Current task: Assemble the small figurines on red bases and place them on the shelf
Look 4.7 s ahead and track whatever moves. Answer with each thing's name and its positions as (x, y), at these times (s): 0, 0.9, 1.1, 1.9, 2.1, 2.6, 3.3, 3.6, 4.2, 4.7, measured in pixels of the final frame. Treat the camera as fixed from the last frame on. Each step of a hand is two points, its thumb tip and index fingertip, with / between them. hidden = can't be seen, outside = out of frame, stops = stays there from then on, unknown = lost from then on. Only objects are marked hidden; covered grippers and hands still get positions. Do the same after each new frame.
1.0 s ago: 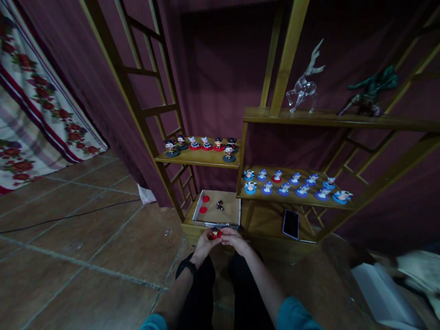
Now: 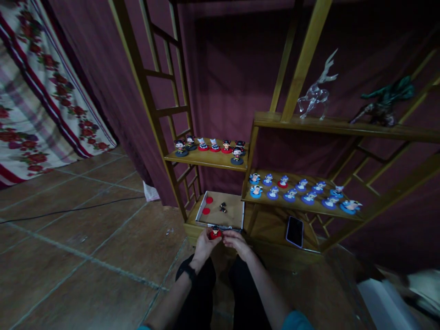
black-haired figurine on red base: (215, 234) (225, 236) (226, 235) (229, 236) (229, 237) (223, 235) (212, 195) (213, 159) (222, 153) (222, 154)
left hand: (221, 238)/(216, 231) (227, 242)/(223, 232) (227, 243)/(224, 231) (226, 242)/(227, 238) (226, 243)/(227, 237) (226, 242)/(224, 232) (217, 201)/(212, 194) (221, 168)/(215, 163) (227, 161)/(222, 157) (223, 159)/(219, 157)
right hand: (225, 239)/(224, 234) (228, 237)/(226, 234) (228, 237)/(227, 234) (229, 241)/(227, 233) (229, 240)/(227, 233) (229, 238)/(227, 233) (230, 238)/(226, 233) (231, 237)/(227, 232) stops

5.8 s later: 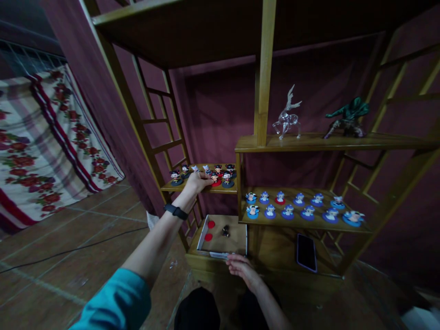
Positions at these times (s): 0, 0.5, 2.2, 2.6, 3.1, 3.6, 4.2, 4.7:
small black-haired figurine: (225, 231) (225, 231) (224, 228) (221, 228) (218, 228) stops
left hand: (216, 182)/(212, 181) (200, 190)/(202, 186) unknown
right hand: (234, 263)/(230, 259) (232, 264)/(228, 260) (227, 238)/(222, 231) (225, 230)/(226, 226) (224, 230)/(225, 228) (221, 230)/(223, 223) (218, 231)/(219, 225) (218, 231)/(219, 225)

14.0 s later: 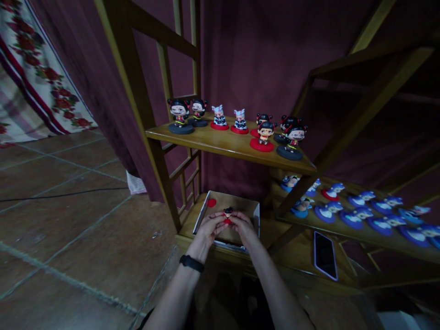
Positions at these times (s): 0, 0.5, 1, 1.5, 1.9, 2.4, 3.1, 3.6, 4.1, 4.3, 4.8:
round red base: (228, 221) (228, 221) (227, 221) (228, 211) (231, 210) (230, 211) (228, 219) (229, 223) stops

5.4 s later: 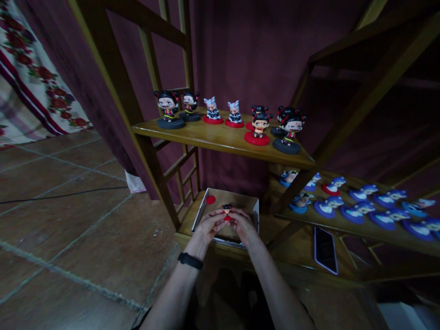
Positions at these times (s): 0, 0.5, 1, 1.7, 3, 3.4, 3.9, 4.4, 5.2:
round red base: (228, 219) (230, 220) (227, 219) (230, 218) (228, 218) (228, 218) (228, 218) (226, 209) (228, 206)

